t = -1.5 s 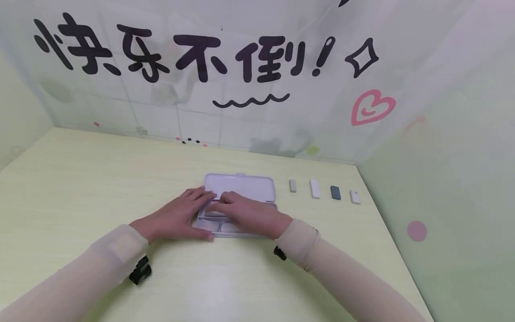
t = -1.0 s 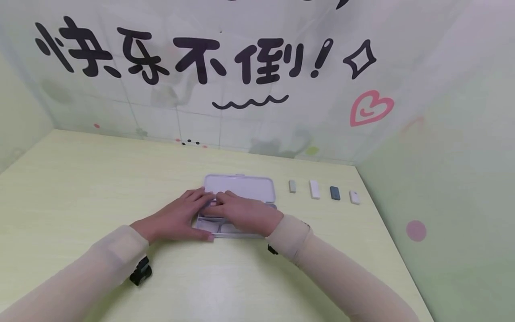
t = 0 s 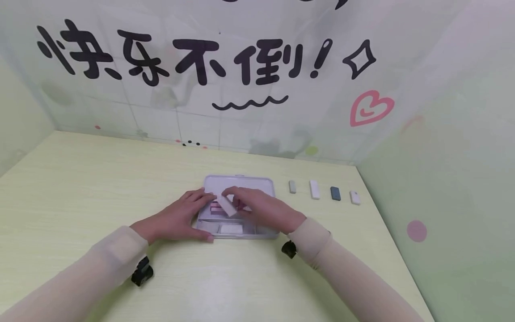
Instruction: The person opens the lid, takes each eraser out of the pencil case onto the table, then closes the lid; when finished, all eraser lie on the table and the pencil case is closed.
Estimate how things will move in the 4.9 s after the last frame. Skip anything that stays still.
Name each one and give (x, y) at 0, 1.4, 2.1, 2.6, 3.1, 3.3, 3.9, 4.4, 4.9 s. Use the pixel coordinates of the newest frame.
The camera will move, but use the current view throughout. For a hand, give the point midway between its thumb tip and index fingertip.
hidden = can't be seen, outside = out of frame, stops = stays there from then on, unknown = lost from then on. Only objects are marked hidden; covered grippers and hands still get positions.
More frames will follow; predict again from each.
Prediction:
white eraser: (227, 206) (293, 208) stops
right hand: (229, 208) (298, 210) (300, 215) (301, 216) (300, 208) (289, 206) (239, 227) (233, 228) (233, 227)

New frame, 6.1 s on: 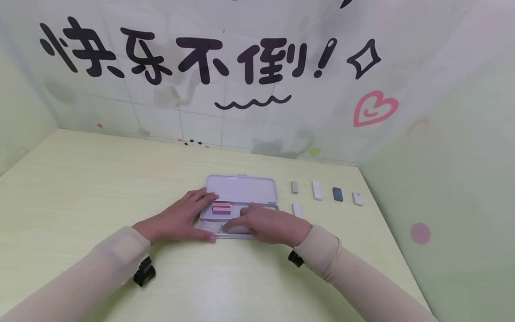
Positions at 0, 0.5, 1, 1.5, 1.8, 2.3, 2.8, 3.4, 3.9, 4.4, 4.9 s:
white eraser: (237, 230) (238, 221) (266, 210) (303, 207) (316, 210) (321, 214) stops
right hand: (237, 232) (238, 223) (267, 213) (305, 209) (317, 211) (323, 216) (323, 218) (302, 201) (247, 207) (225, 208) (221, 210)

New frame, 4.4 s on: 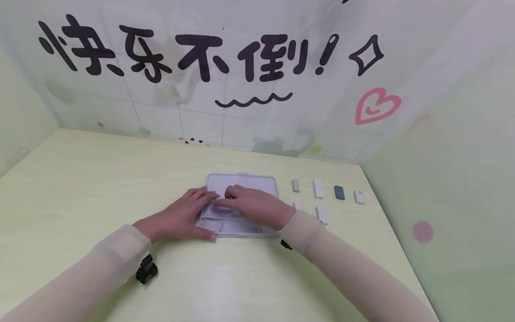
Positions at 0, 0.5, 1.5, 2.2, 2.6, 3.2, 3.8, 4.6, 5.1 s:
coral pink eraser: (222, 208) (222, 208) (228, 201) (257, 196) (284, 201) (331, 208) (346, 219) stops
right hand: (226, 207) (222, 209) (228, 203) (260, 199) (287, 204) (335, 211) (351, 222) (348, 217) (279, 202)

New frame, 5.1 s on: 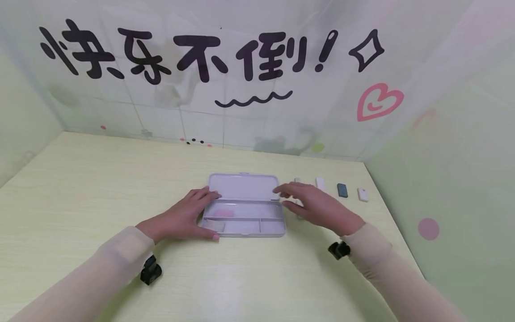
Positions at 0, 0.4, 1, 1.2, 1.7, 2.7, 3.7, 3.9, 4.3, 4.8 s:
light purple-pink eraser: (224, 213) (224, 213) (224, 213) (224, 213) (226, 212) (231, 204) (303, 206) (323, 209) (357, 212) (369, 221)
right hand: (280, 201) (235, 208) (220, 216) (224, 217) (224, 213) (231, 206) (305, 208) (326, 211) (360, 215) (372, 223)

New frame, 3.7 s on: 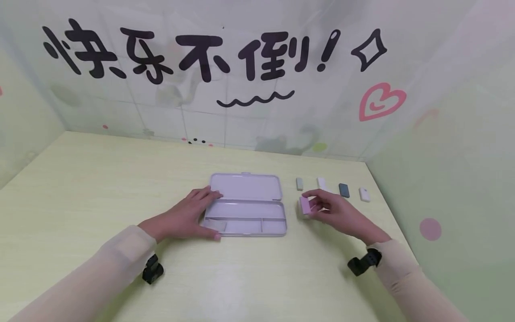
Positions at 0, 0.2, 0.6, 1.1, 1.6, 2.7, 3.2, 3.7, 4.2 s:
light purple-pink eraser: (305, 206) (325, 209) (359, 212) (371, 221) stops
right hand: (307, 208) (328, 211) (362, 215) (374, 223) (375, 224) (255, 212) (220, 226) (215, 223) (212, 225)

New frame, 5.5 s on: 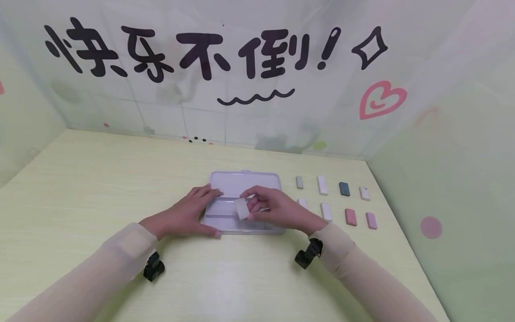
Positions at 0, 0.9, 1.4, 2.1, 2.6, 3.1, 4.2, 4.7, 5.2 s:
pale grey eraser: (242, 209) (336, 205) (383, 212) (387, 221) stops
right hand: (245, 211) (341, 206) (386, 215) (393, 223) (394, 223) (393, 217) (274, 175) (275, 169) (279, 166)

